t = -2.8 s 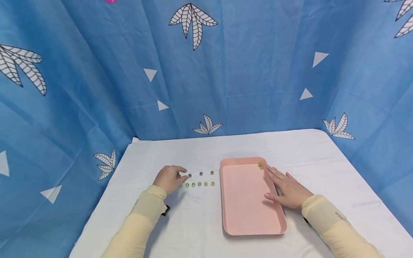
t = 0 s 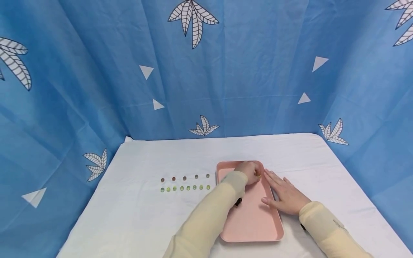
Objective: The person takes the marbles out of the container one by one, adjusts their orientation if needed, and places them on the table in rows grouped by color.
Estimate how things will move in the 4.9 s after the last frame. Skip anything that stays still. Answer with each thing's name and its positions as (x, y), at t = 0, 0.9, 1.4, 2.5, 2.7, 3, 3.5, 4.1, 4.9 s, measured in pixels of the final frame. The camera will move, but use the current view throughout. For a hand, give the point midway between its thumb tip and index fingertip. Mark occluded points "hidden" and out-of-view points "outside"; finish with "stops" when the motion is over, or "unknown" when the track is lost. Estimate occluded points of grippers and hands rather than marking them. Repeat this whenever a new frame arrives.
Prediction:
yellow-green glass marble: (256, 171) hidden hidden hidden hidden (156, 189) stops
left hand: (258, 178) (240, 165) (213, 163) (153, 186) (153, 188) (153, 190) (153, 185) (169, 171) (217, 168)

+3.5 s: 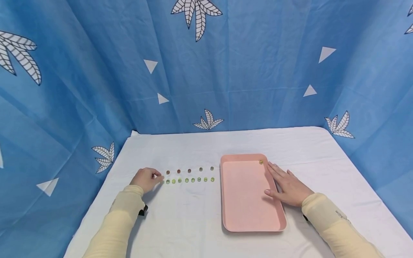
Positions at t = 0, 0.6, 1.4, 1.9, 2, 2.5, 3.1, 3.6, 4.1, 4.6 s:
left hand: (159, 178) (173, 164) (221, 161) (244, 161) (248, 161) (260, 162) (261, 166) (262, 169) (262, 170) (257, 166)

